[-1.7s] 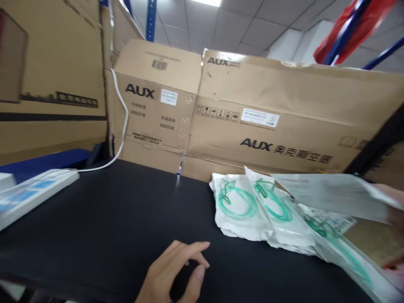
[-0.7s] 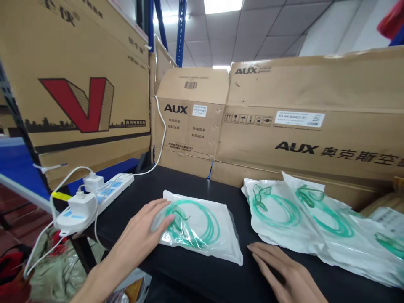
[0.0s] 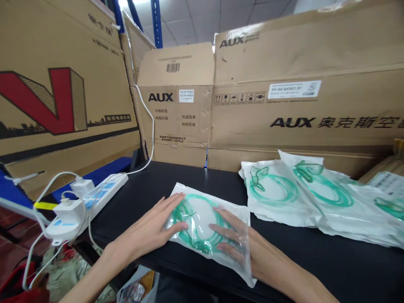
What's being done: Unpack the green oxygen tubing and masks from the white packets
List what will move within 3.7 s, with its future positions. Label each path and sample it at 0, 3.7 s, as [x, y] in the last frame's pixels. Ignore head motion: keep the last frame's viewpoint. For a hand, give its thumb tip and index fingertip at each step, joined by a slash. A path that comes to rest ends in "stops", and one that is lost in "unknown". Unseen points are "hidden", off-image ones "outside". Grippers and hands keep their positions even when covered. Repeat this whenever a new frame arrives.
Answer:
white packet with clear front: [208, 231] [194, 153]
coiled green oxygen tubing: [199, 224] [203, 167]
left hand: [185, 224]/[186, 196] [195, 216]/[196, 216]
right hand: [219, 243]/[208, 223] [197, 142]/[203, 151]

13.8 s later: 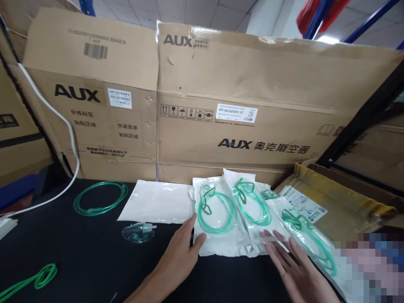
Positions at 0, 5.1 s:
coiled green oxygen tubing: [312, 246] [90, 214]
clear green oxygen mask: [297, 222] [100, 290]
left hand: [205, 232]/[198, 212] [68, 271]/[88, 277]
right hand: [284, 234]/[277, 229] [93, 193]/[119, 180]

